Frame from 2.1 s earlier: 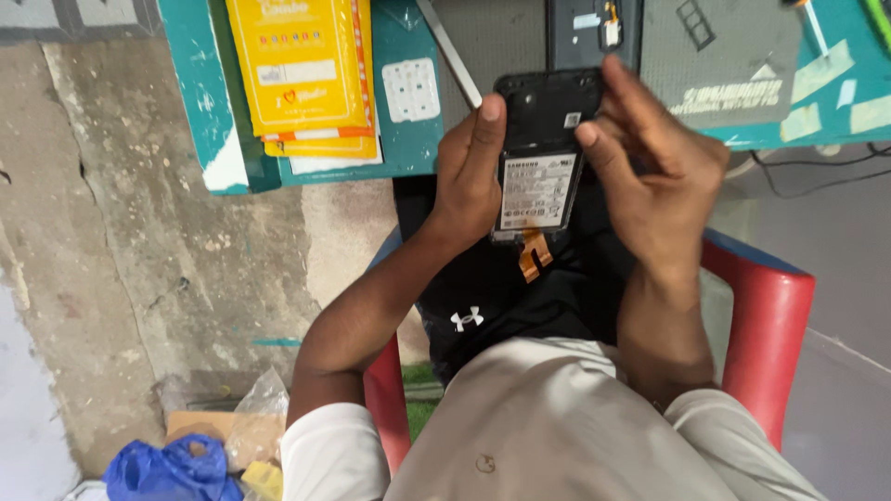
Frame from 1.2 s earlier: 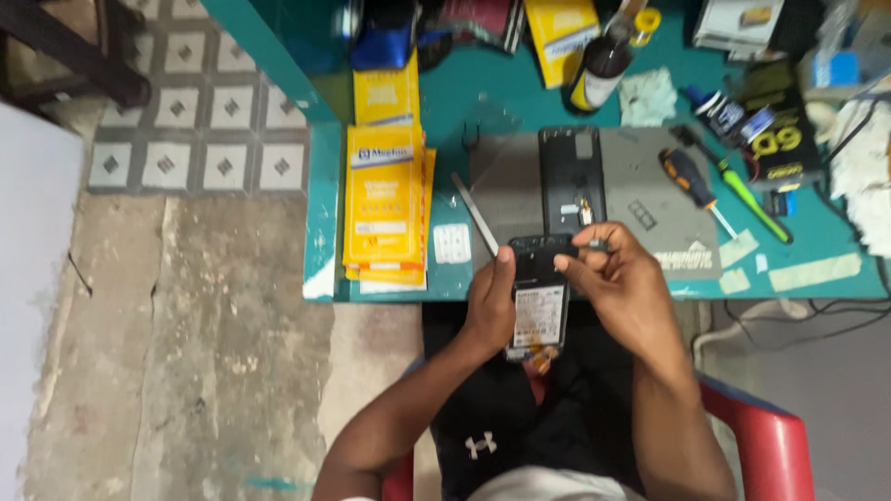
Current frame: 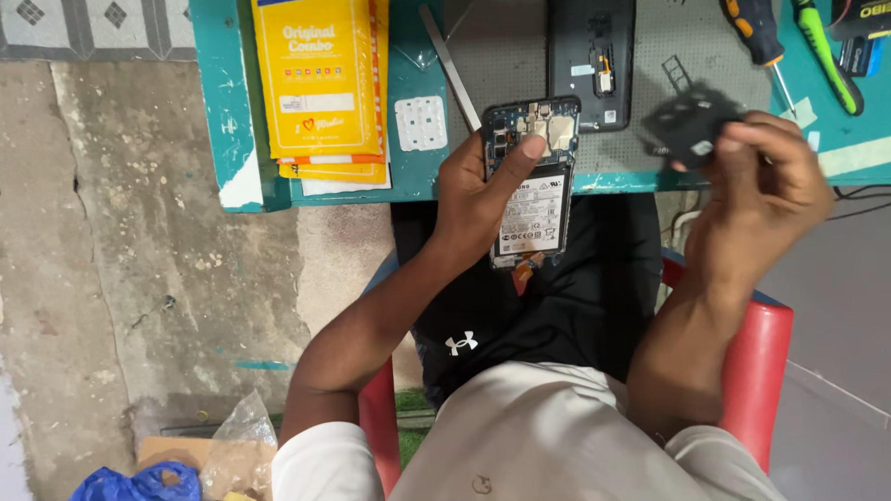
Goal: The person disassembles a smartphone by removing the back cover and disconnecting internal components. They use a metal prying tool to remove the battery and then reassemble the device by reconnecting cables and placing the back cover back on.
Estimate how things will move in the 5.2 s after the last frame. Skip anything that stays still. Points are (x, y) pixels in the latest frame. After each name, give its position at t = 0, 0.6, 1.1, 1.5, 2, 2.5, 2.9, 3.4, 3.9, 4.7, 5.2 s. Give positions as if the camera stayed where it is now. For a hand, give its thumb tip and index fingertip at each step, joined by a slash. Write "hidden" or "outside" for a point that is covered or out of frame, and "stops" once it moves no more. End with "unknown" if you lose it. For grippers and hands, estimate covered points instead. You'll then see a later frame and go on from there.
opened Samsung smartphone: (532, 182) (544, 189) (552, 187) (551, 190) (548, 187) (547, 184) (549, 181) (547, 178) (546, 187) (535, 190) (540, 195)
black plastic motherboard cover: (691, 125) (554, 113) (555, 117) (555, 120) (554, 118) (551, 114) (555, 107) (554, 95) (554, 101) (703, 113) (651, 141)
left hand: (534, 148)/(541, 150) (544, 161)/(554, 150) (551, 173)/(554, 162) (550, 173)/(554, 162) (548, 173)/(552, 162) (546, 167)/(550, 156) (547, 166)/(553, 157) (550, 149)/(560, 141) (547, 155)/(561, 146) (529, 152)/(541, 156) (518, 142)/(536, 169)
right hand: (722, 132)/(733, 135) (587, 177)/(592, 158) (587, 179)/(598, 156) (586, 182)/(597, 159) (585, 179)/(596, 156) (584, 173)/(594, 152) (589, 176)/(601, 150) (591, 163)/(603, 142) (587, 169)/(596, 146) (712, 144)/(770, 99) (665, 153)/(708, 118)

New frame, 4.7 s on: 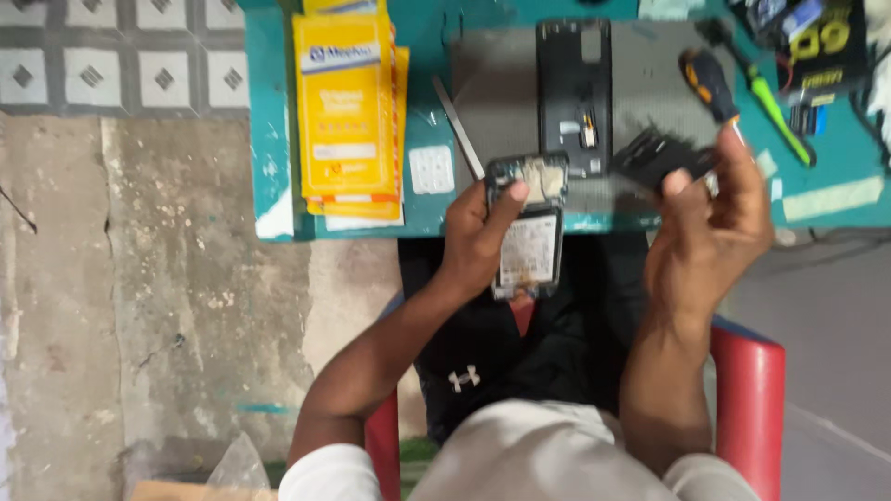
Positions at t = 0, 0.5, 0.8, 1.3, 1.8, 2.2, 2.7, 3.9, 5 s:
opened Samsung smartphone: (528, 225) (532, 230) (529, 231) (527, 233) (528, 233) (527, 231) (528, 239) (542, 260) (540, 248)
black plastic motherboard cover: (661, 161) (621, 183) (647, 174) (590, 192) (526, 198) (527, 196) (532, 203) (548, 239) (546, 217)
left hand: (521, 193)/(532, 198) (511, 185)/(528, 209) (498, 182)/(524, 210) (495, 178)/(526, 207) (480, 172)/(530, 203) (486, 174)/(531, 192) (509, 191)/(536, 210) (538, 241)/(547, 229) (519, 212)/(548, 206)
right hand: (670, 185)/(713, 150) (634, 193)/(665, 165) (658, 189)/(688, 168) (603, 195)/(629, 170) (541, 189)/(552, 171) (533, 189)/(547, 174) (542, 197)/(552, 179) (571, 228)/(566, 213) (580, 200)/(564, 186)

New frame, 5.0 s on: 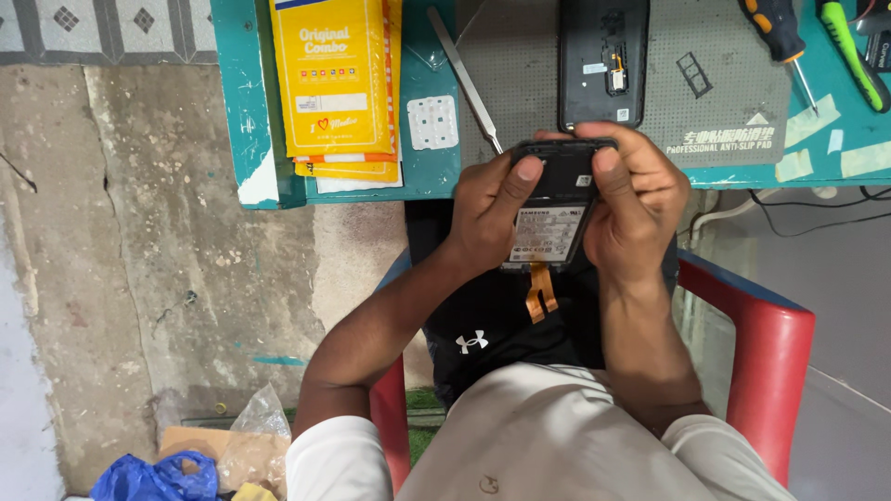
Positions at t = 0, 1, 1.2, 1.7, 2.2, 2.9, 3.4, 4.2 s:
opened Samsung smartphone: (553, 206) (551, 221) (543, 201) (543, 196) (540, 208) (545, 208) (551, 211) (562, 171)
black plastic motherboard cover: (561, 170) (559, 199) (548, 163) (547, 150) (546, 166) (551, 177) (558, 179) (574, 121)
left hand: (530, 164)/(564, 156) (527, 204)/(547, 186) (508, 162)/(543, 167) (510, 141)/(544, 166) (493, 150)/(544, 159) (506, 168)/(540, 181) (521, 173)/(546, 176) (535, 150)/(562, 147)
right hand: (604, 150)/(584, 132) (576, 196)/(569, 170) (578, 179)/(559, 148) (584, 177)/(561, 144) (576, 187)/(570, 159) (602, 168)/(573, 159) (605, 165)/(565, 143) (625, 98)/(590, 107)

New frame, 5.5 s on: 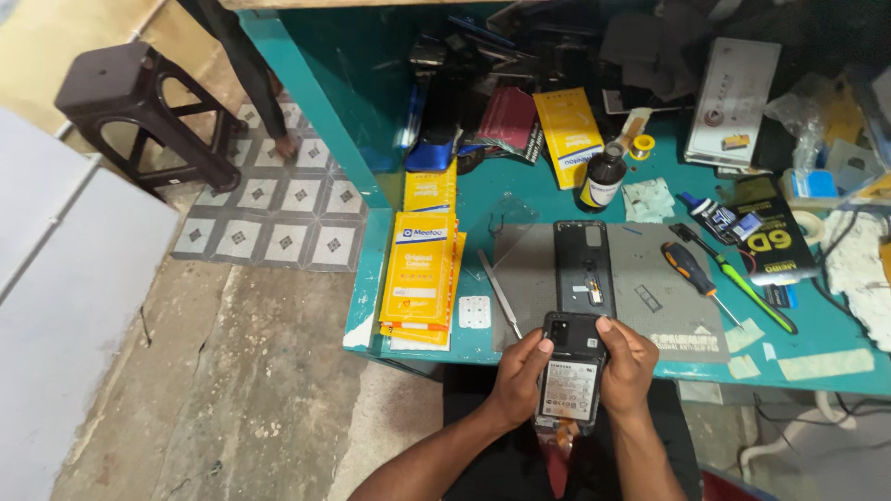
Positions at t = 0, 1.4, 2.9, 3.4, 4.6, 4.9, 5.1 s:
right hand: (606, 323)/(588, 338) (602, 322)/(583, 322) (593, 332)/(571, 347) stops

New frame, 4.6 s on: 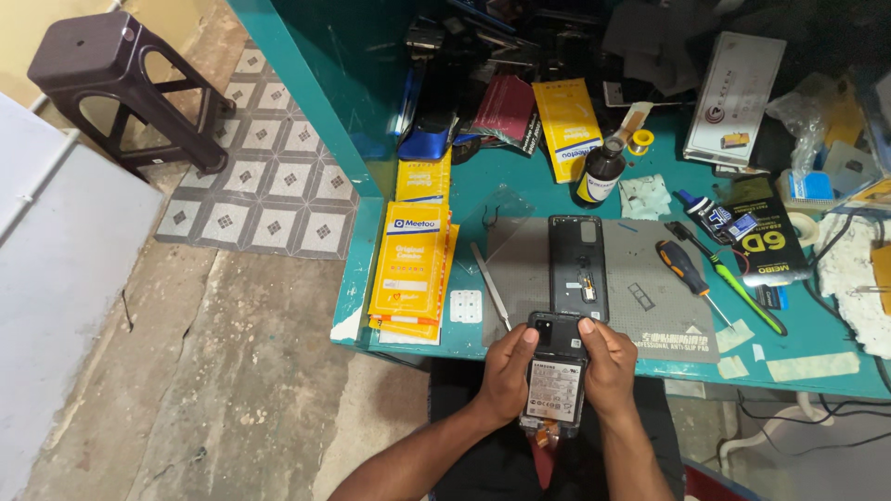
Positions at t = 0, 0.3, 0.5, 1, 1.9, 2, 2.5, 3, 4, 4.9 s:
left hand: (531, 333)/(554, 346) (531, 334)/(555, 347) (530, 332)/(554, 345) (530, 335)/(555, 342) (527, 333)/(552, 339) stops
right hand: (586, 322)/(564, 338) (586, 325)/(565, 340) (585, 323)/(563, 338) (584, 326)/(561, 334) (581, 321)/(552, 314) (581, 322)/(552, 314) (573, 324)/(548, 314) (570, 325)/(547, 320) (556, 332)/(543, 319) (562, 337)/(547, 316)

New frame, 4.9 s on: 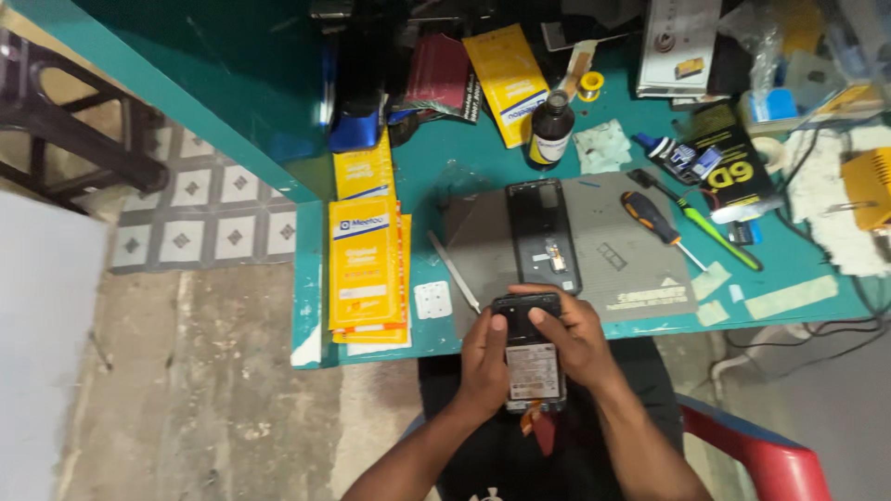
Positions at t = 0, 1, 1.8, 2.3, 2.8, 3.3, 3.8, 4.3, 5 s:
black plastic motherboard cover: (526, 319) (527, 324) (529, 334) (534, 331) (533, 330) (527, 325) (532, 331) (534, 341) (533, 347)
left hand: (497, 319)/(521, 310) (501, 325)/(517, 311) (501, 343)/(517, 321) (508, 352)/(518, 321) (514, 354)/(519, 318) (507, 343)/(508, 309) (513, 354)/(512, 316) (512, 360)/(515, 324) (529, 363)/(520, 333)
right hand: (532, 313)/(515, 290) (531, 315)/(520, 295) (535, 321)/(523, 304) (537, 315)/(522, 291) (536, 314)/(523, 293) (537, 313)/(522, 287) (542, 316)/(523, 310) (545, 329)/(533, 326) (533, 336)/(529, 328)

